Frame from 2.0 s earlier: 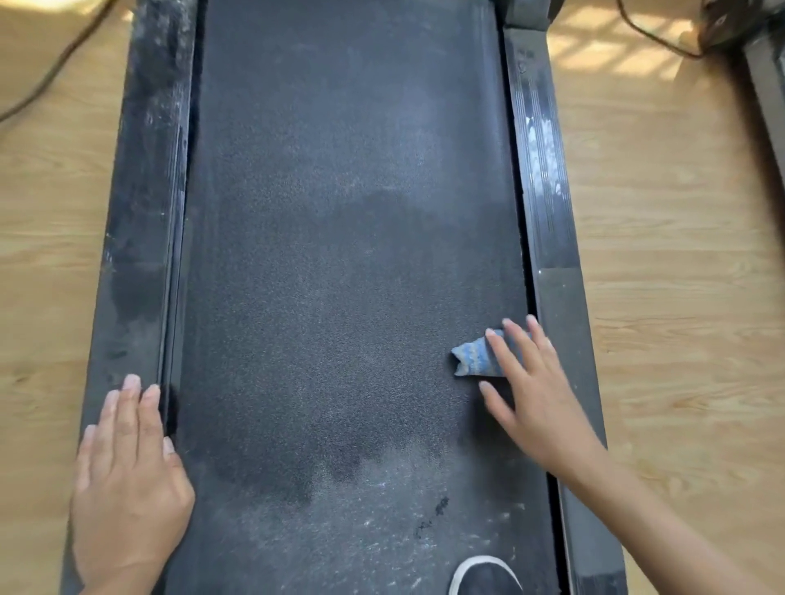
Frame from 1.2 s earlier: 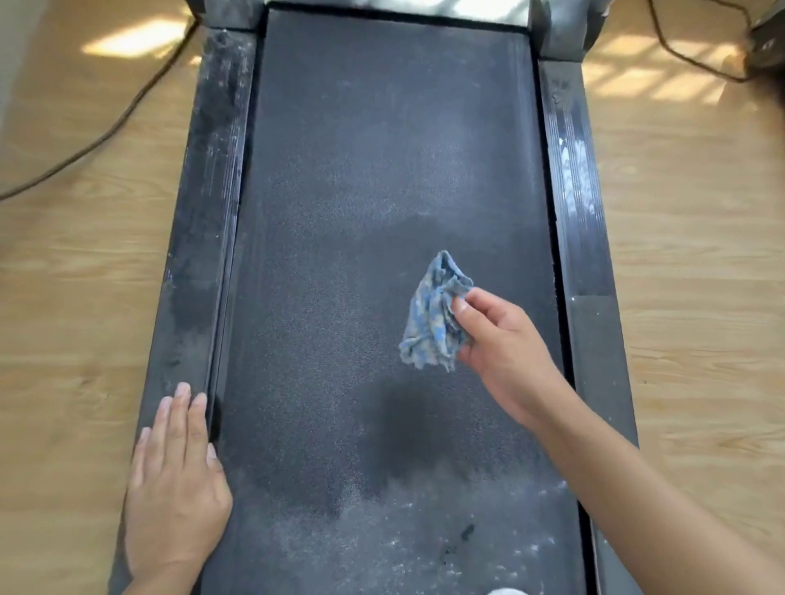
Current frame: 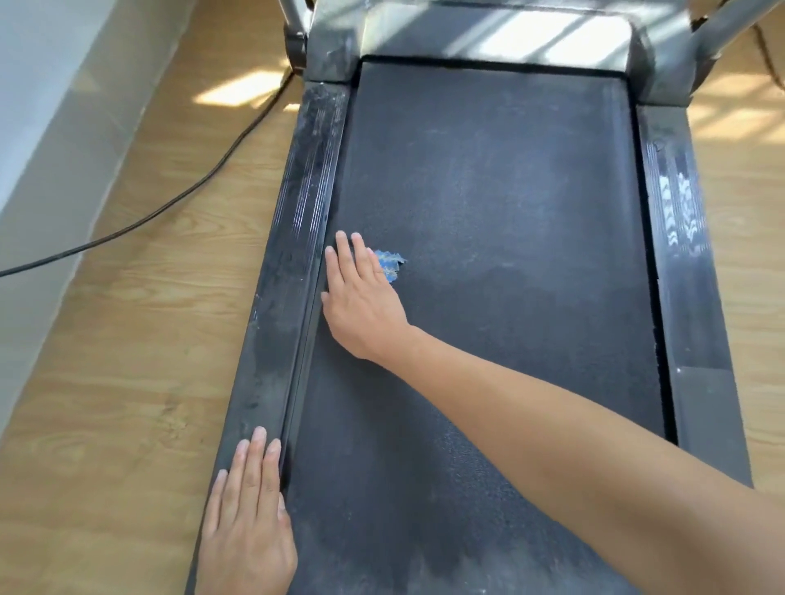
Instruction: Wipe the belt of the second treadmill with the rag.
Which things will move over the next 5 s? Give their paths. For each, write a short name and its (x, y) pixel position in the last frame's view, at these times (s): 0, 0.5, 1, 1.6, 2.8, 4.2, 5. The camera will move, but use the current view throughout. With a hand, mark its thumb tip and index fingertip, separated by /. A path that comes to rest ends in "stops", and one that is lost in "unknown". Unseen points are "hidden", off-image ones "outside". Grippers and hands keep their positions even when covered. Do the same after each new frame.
blue and grey striped rag: (375, 269) (612, 334) (399, 277) (391, 309) (336, 311) (320, 436) (337, 417)
left hand: (272, 494)/(267, 443) (278, 493)/(270, 440) (275, 498)/(268, 442) (273, 500)/(266, 445) (276, 551)/(263, 492) (271, 554)/(262, 495) (271, 562)/(279, 500)
right hand: (331, 291)/(339, 250) (601, 314)/(628, 284) (340, 302)/(363, 255) (353, 361)/(364, 311) (301, 350)/(318, 304) (314, 470)/(300, 403) (347, 413)/(339, 418)

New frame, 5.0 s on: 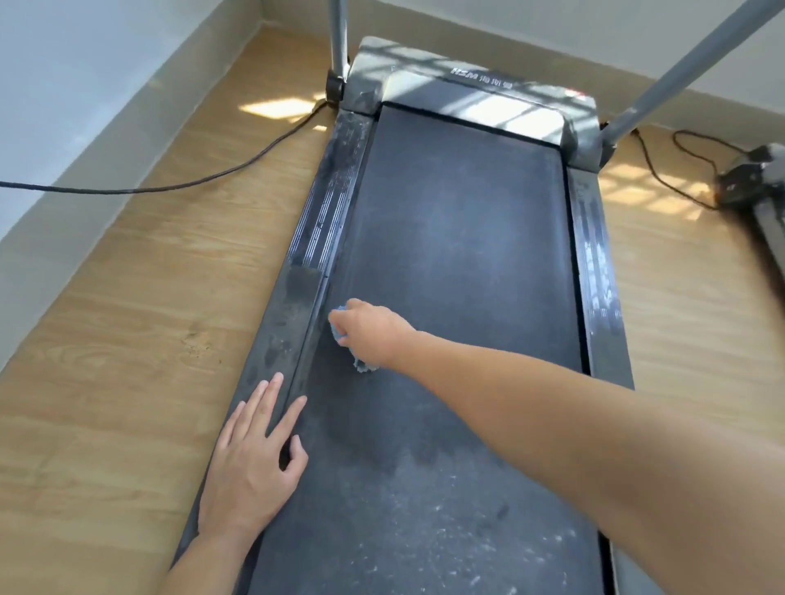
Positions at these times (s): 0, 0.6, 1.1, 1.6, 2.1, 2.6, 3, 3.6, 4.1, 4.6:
blue and grey striped rag: (352, 336) (495, 343) (448, 346) (469, 358) (445, 366) (493, 384) (326, 372) (537, 421) (340, 389) (595, 467)
left hand: (291, 437)/(298, 396) (296, 432)/(302, 392) (296, 435)/(299, 395) (295, 432)/(294, 382) (295, 437)/(284, 385) (296, 434)/(287, 381) (292, 438)/(277, 381) (297, 435)/(284, 383) (282, 440)/(276, 389) (294, 439)/(290, 391)
right hand: (359, 335)/(354, 335) (483, 339)/(486, 335) (463, 367)/(448, 341) (459, 365)/(454, 358) (453, 401)/(445, 381) (491, 410)/(484, 394) (337, 416)/(325, 393) (540, 453)/(531, 442) (359, 420)/(343, 406) (604, 501)/(602, 492)

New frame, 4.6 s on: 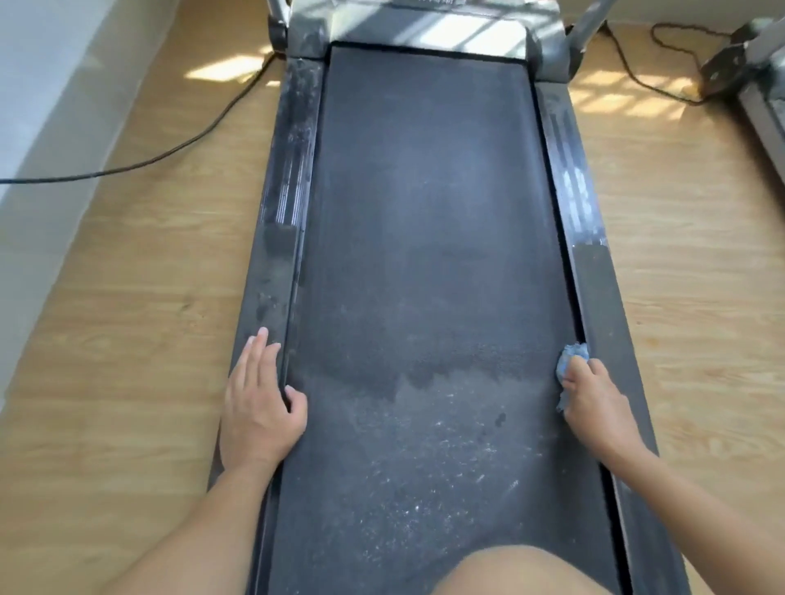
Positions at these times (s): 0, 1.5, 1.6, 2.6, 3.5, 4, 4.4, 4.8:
blue and grey striped rag: (572, 369) (296, 359) (291, 356) (388, 463) (369, 435) (355, 426) (356, 402) (389, 408)
left hand: (285, 389)/(274, 348) (266, 388)/(262, 353) (260, 385)/(258, 352) (387, 427)/(378, 418) (386, 413)/(372, 417) (379, 376)/(350, 382) (378, 373)/(365, 357) (386, 392)/(388, 364)
right hand: (583, 398)/(579, 389) (301, 385)/(289, 375) (294, 391)/(284, 378) (394, 441)/(405, 435) (382, 458)/(384, 414) (361, 428)/(367, 426) (400, 373)/(408, 381) (449, 341)/(394, 365)

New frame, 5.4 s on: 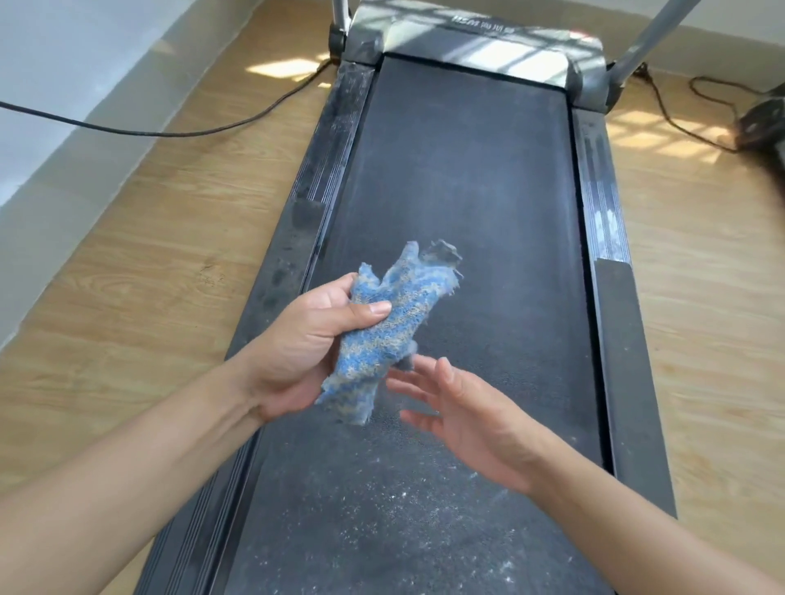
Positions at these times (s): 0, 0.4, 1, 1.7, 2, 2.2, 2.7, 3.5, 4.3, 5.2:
blue and grey striped rag: (386, 325) (391, 337) (417, 363) (403, 341) (408, 343) (411, 342) (423, 377) (419, 371) (392, 393) (319, 378)
left hand: (390, 311)/(401, 289) (388, 310)/(397, 284) (381, 363)/(380, 337) (374, 325)/(357, 310) (365, 303)/(353, 302) (368, 307)/(353, 305) (428, 336)/(407, 335) (440, 357)/(425, 363) (395, 392)/(386, 381) (263, 497)/(247, 432)
right hand: (432, 361)/(384, 354) (420, 362)/(398, 344) (462, 368)/(450, 353) (468, 317)/(462, 325) (456, 326)/(464, 315) (457, 330)/(472, 318) (464, 313)/(384, 341) (472, 325)/(416, 321) (402, 385)/(408, 384) (416, 454)/(436, 454)

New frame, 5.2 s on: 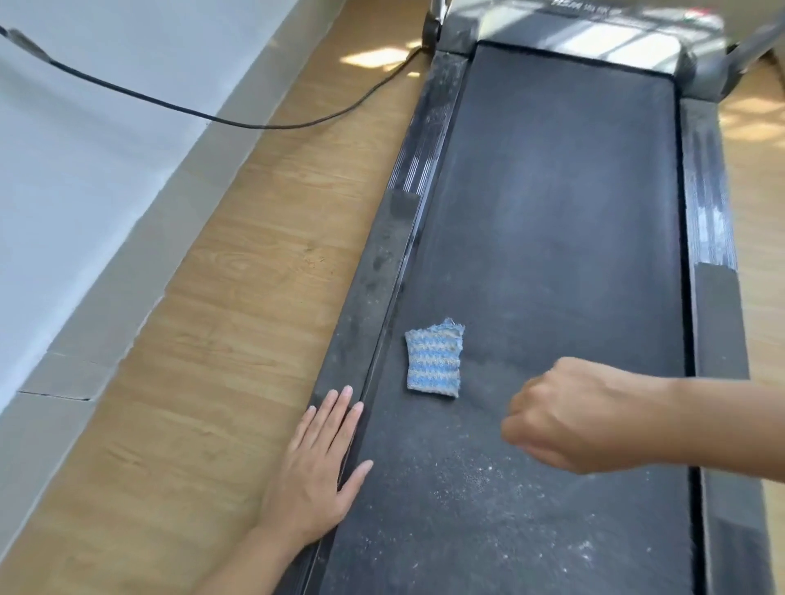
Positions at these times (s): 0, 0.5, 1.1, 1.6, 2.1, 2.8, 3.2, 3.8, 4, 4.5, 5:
blue and grey striped rag: (434, 359) (422, 350) (396, 406) (375, 434) (403, 400) (433, 473) (479, 315) (493, 356) (498, 350) (521, 359) (543, 489)
left hand: (367, 455)/(354, 399) (365, 456)/(352, 400) (364, 457)/(351, 401) (363, 460)/(343, 399) (364, 461)/(347, 401) (362, 462)/(348, 393) (378, 455)/(372, 403) stops
right hand: (525, 436)/(544, 438) (414, 351)/(424, 340) (404, 412)/(401, 411) (376, 448)/(371, 448) (403, 407)/(402, 399) (433, 491)/(428, 483) (484, 304)/(480, 303) (499, 348)/(499, 349) (504, 340)/(509, 343) (525, 344)/(532, 346) (542, 465)/(553, 476)

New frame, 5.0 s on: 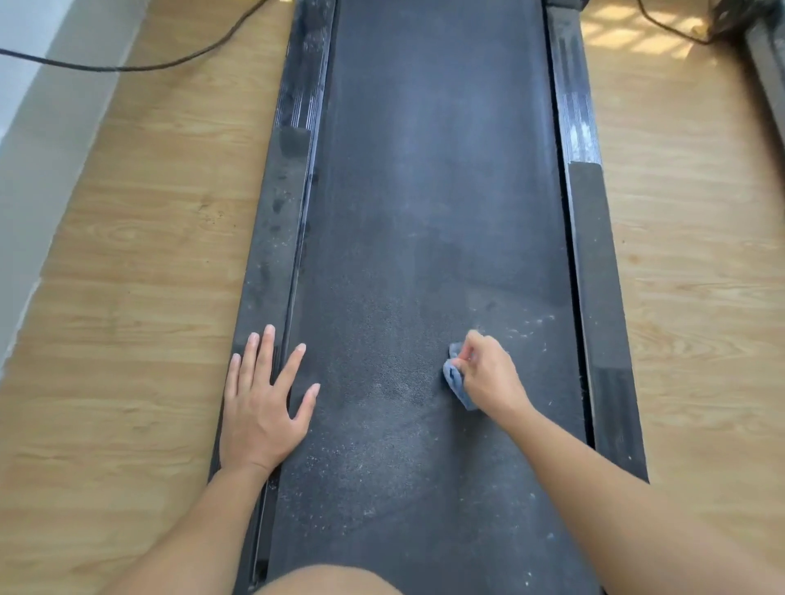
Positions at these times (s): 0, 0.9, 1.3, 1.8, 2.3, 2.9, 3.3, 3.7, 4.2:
blue and grey striped rag: (460, 375) (510, 276) (516, 400) (542, 376) (535, 288) (523, 376) (437, 301) (402, 293) (320, 244)
right hand: (461, 359)/(469, 364) (508, 261)/(516, 263) (520, 388)/(526, 391) (543, 362)/(550, 367) (533, 282)/(542, 280) (509, 404)/(520, 397) (469, 287)/(469, 285) (400, 289)/(408, 293) (325, 228)/(335, 229)

